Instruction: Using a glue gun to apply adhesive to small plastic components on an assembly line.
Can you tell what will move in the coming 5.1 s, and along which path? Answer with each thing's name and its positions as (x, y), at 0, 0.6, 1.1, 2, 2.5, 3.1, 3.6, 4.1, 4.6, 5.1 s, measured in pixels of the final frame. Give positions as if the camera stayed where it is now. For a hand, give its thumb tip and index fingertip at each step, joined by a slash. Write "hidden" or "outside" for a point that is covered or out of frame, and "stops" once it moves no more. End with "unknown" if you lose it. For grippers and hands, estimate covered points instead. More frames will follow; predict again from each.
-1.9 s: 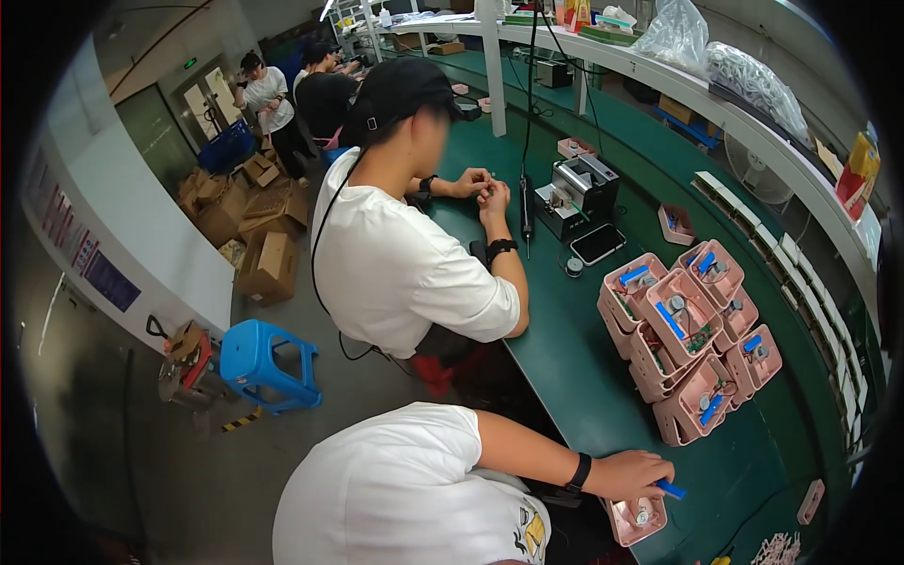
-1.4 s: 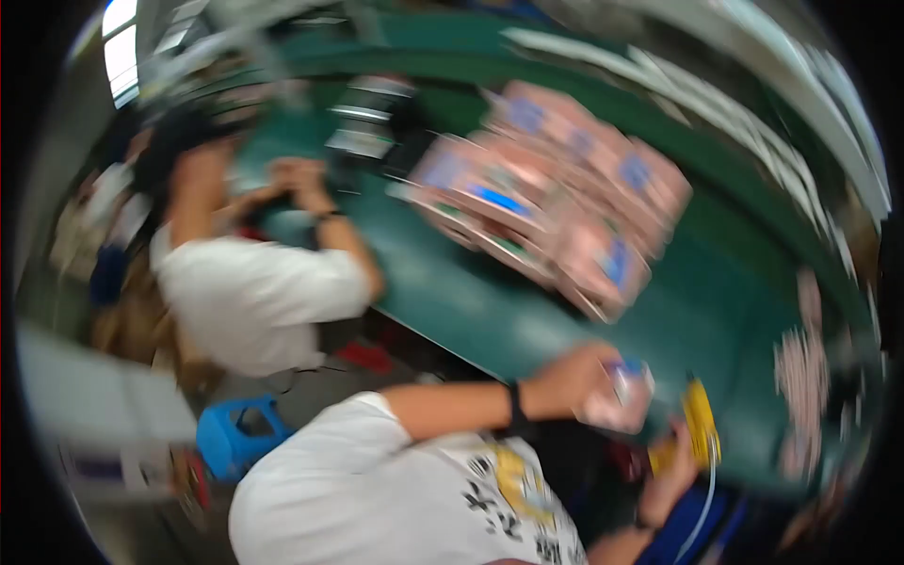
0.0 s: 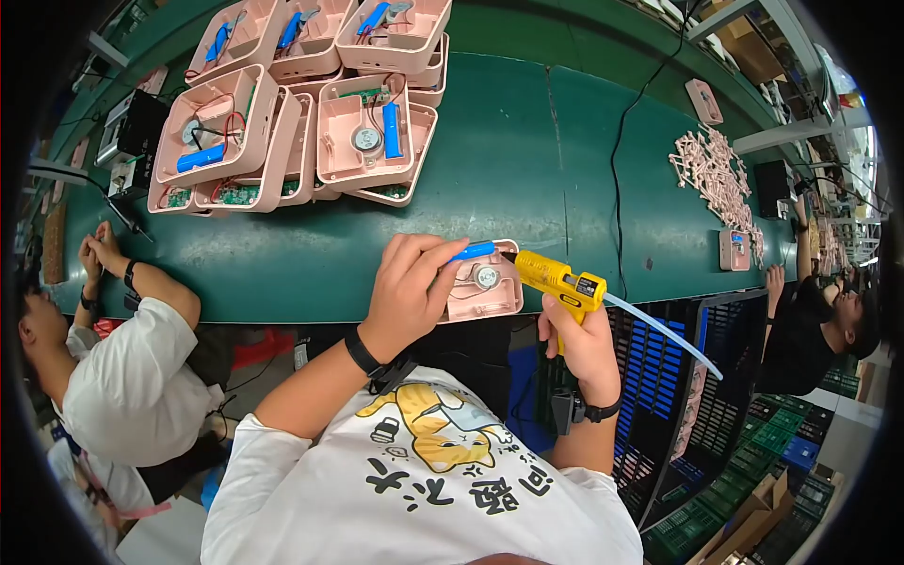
yellow glue gun: (559, 280) (569, 284) (564, 277) (525, 287) (520, 276) (635, 264) (643, 267) (622, 246) (638, 267) (630, 265)
pink plastic housing: (479, 284) (479, 282) (476, 283) (475, 284) (472, 286) (544, 168) (654, 74) stops
pink plastic housing: (393, 28) (393, 28) (393, 28) (393, 28) (393, 28) (393, 28) (439, 9) (500, 110) (486, 287) (476, 286)
blue cylindrical battery: (473, 251) (482, 258) (482, 259) (475, 259) (467, 259) (531, 151) (636, 64) stops
blue cylindrical battery: (373, 18) (373, 18) (373, 18) (373, 18) (373, 18) (373, 18) outside (481, 86) (484, 263) (488, 266)
left hand: (456, 263)/(459, 246) (465, 266)/(457, 260) (460, 254)/(463, 241) (442, 269)/(463, 242) (437, 272)/(462, 236) (500, 174)/(504, 151) (446, 81)/(449, 25) (453, 171)/(465, 150) (451, 269)/(451, 254) (460, 265)/(457, 257)
right hand: (545, 300)/(538, 292) (556, 299)/(546, 291) (549, 297)/(542, 289) (520, 302)/(514, 300) (509, 296)/(502, 286) (621, 266)/(606, 256) (627, 266)/(604, 255) (612, 250)/(611, 229) (625, 264)/(600, 255) (619, 274)/(602, 266)

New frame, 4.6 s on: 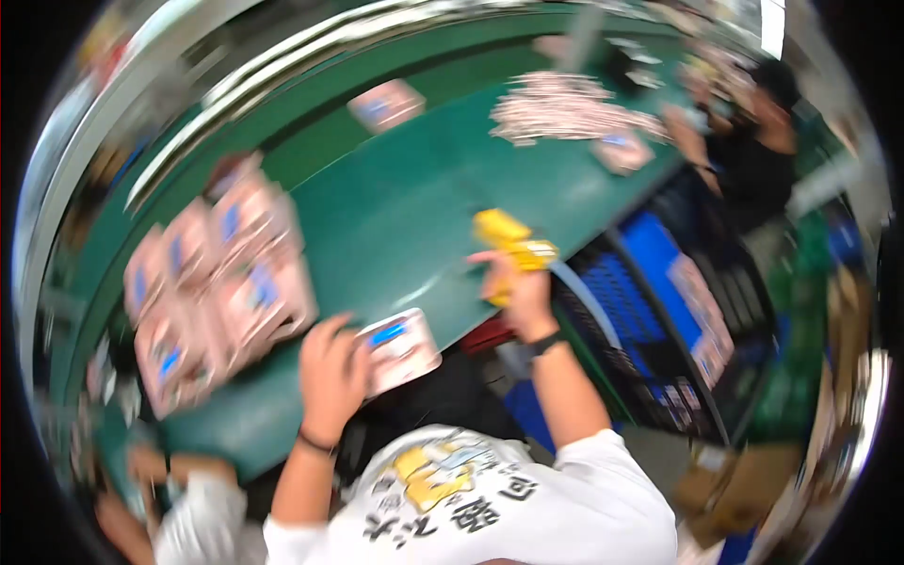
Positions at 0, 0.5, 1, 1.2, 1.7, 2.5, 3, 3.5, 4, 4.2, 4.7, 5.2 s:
yellow glue gun: (511, 243) (500, 249) (417, 331) (407, 335) (459, 326) (463, 321) (466, 328) (469, 330) (433, 344) (437, 343) (452, 322) (508, 240)
pink plastic housing: (397, 350) (393, 355) (382, 357) (381, 357) (371, 365) (373, 364) (374, 365) (363, 367) (345, 377) (342, 380) (336, 379) (372, 146)
blue cylindrical battery: (384, 335) (390, 335) (331, 320) (333, 320) (359, 334) (373, 343) (373, 344) (362, 347) (346, 355) (343, 358) (337, 359) (360, 144)
left hand: (364, 355)/(357, 345) (377, 347)/(372, 342) (352, 332)/(342, 324) (352, 333)/(339, 323) (368, 344)/(362, 325) (376, 343)/(370, 335) (378, 345)/(378, 336) (378, 345)/(378, 335) (373, 356)/(374, 328) (373, 358)/(374, 330) (358, 363)/(361, 338) (370, 192)/(359, 172)
right hand: (497, 251)/(476, 260) (495, 263)/(481, 267) (420, 352)/(413, 347) (411, 357)/(405, 349) (456, 344)/(450, 340) (461, 337)/(457, 340) (462, 346)/(461, 347) (465, 350)/(460, 342) (430, 364)/(427, 360) (434, 367)/(433, 366) (448, 339)/(438, 335) (498, 252)/(485, 258)

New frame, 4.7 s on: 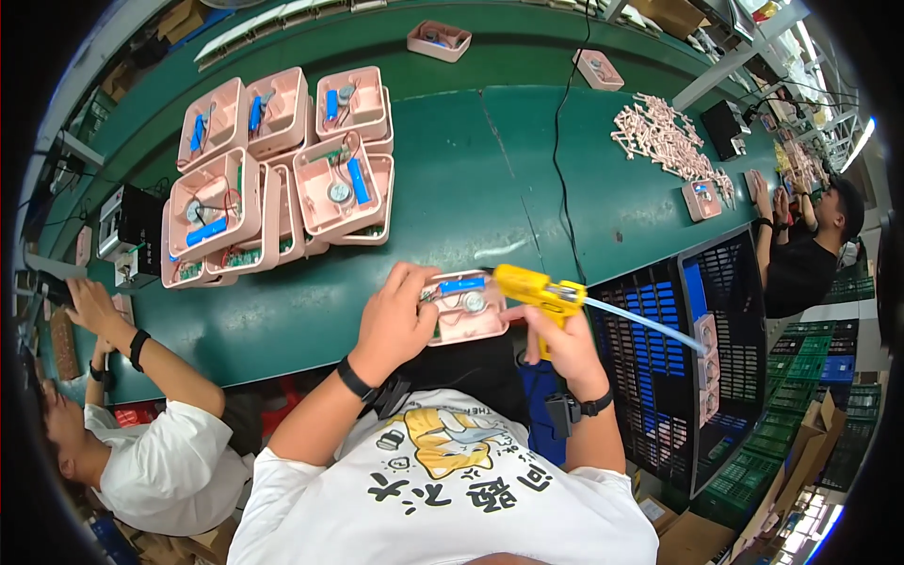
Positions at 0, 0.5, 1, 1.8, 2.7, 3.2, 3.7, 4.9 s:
yellow glue gun: (540, 291) (604, 239) (600, 245) (611, 246) (624, 243) (557, 248) (537, 246) (584, 264)
pink plastic housing: (465, 307) (569, 90) (643, 61) stops
pink plastic housing: (438, 40) (438, 40) (479, 30) (552, 63) (546, 249) (554, 236) (547, 241) (535, 248)
blue cylindrical battery: (460, 285) (526, 88) (593, 53) (593, 53) hidden hidden hidden hidden
blue cylindrical battery: (436, 44) (436, 44) (491, 28) (573, 55) (573, 231) (565, 181) (564, 187) (556, 226)
left hand: (424, 294)/(437, 271) (490, 135)/(486, 112) (476, 72)/(473, 47) (523, 101)/(509, 80) (484, 243)/(482, 233) (488, 219)/(486, 207) (487, 218)/(490, 203) (510, 238)/(504, 224)
right hand: (531, 305)/(518, 298) (593, 245)/(577, 245) (591, 251)/(578, 238) (596, 249)/(576, 243) (614, 249)/(600, 244) (551, 263)/(537, 258) (531, 266)/(527, 279) (573, 277)/(566, 280)

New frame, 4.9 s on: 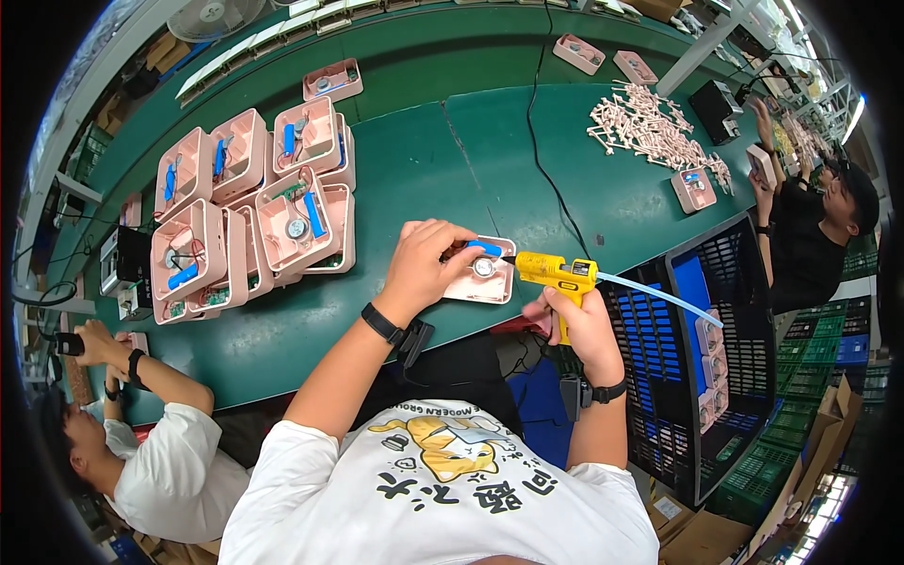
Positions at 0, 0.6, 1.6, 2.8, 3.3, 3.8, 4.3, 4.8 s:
yellow glue gun: (557, 273) (546, 263) (529, 265) (607, 237) stops
pink plastic housing: (476, 270) (473, 269) (462, 265) (487, 214) (545, 38) stops
pink plastic housing: (332, 81) (332, 81) (332, 81) (332, 81) (332, 81) (506, 44) (471, 218) (476, 247)
blue cylindrical battery: (484, 249) (483, 252) (463, 245) (481, 198) (533, 38) stops
blue cylindrical battery: hidden hidden (377, 67) (377, 67) (377, 67) (508, 56) (481, 203) (471, 226)
left hand: (475, 253)/(468, 239) (466, 247)/(460, 238) (445, 253)/(463, 237) (450, 203)/(457, 192) (409, 94)/(396, 74) (463, 97)/(461, 88) (447, 240)/(443, 230) (450, 239)/(442, 236)
right hand: (545, 287)/(539, 291) (535, 281)/(532, 288) (520, 279)/(512, 275) (590, 245)/(576, 238) stops

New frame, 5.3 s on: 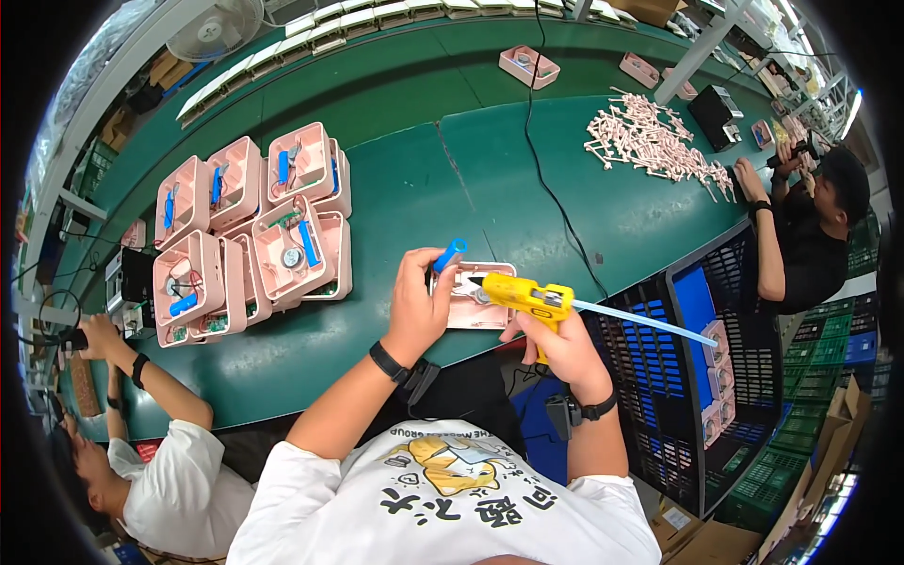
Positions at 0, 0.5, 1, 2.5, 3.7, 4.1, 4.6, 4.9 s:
yellow glue gun: (528, 297) (511, 286) (550, 289) (552, 299) (518, 296) (525, 296) (596, 260) (597, 252)
pink plastic housing: (476, 297) (466, 303) (466, 300) (475, 301) (461, 305) (462, 305) (465, 304) (436, 180)
blue cylindrical battery: (449, 256) (454, 263) (468, 276) (484, 279) (465, 283) (465, 284) (467, 283) (422, 170)
left hand: (452, 268)/(445, 253) (451, 268)/(452, 254) (468, 274)/(461, 265) (466, 271)/(465, 265) (446, 292)/(468, 264) (447, 292)/(470, 265) (434, 279)/(447, 253) (416, 197)/(411, 178)
right hand: (529, 309)/(516, 305) (506, 307)/(501, 312) (538, 306)/(535, 308) (542, 316)/(536, 321) (508, 316)/(502, 322) (513, 314)/(506, 312) (570, 277)/(555, 274) (590, 260)/(572, 260)

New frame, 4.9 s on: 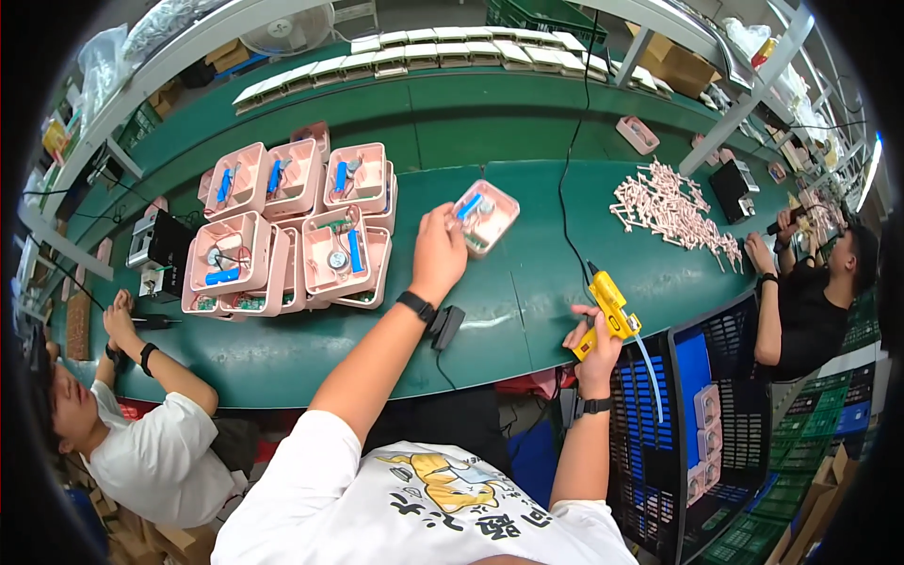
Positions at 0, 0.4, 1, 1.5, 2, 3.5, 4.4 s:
yellow glue gun: (610, 305) (616, 307) (616, 308) (618, 307) (617, 306) (525, 318) (568, 336)
pink plastic housing: (482, 218) (508, 140) stops
pink plastic housing: (336, 251) (336, 251) (342, 249) (517, 210) (472, 263) (493, 326) (502, 330)
blue cylindrical battery: (469, 206) (494, 135) stops
blue cylindrical battery: (355, 250) (355, 250) (362, 248) (529, 213) (481, 256) (479, 282) (511, 305)
left hand: (456, 230)/(455, 212) (403, 278)/(397, 238) (353, 301)/(351, 272) (527, 249)/(527, 245) (499, 293)/(500, 285) (477, 295)/(470, 283) (501, 311)/(504, 296)
right hand: (603, 312)/(586, 310) (608, 313)/(594, 310) (607, 313)/(590, 311) (610, 312)/(593, 308) (608, 313)/(592, 309) (517, 336)/(512, 337) (556, 349)/(549, 350)

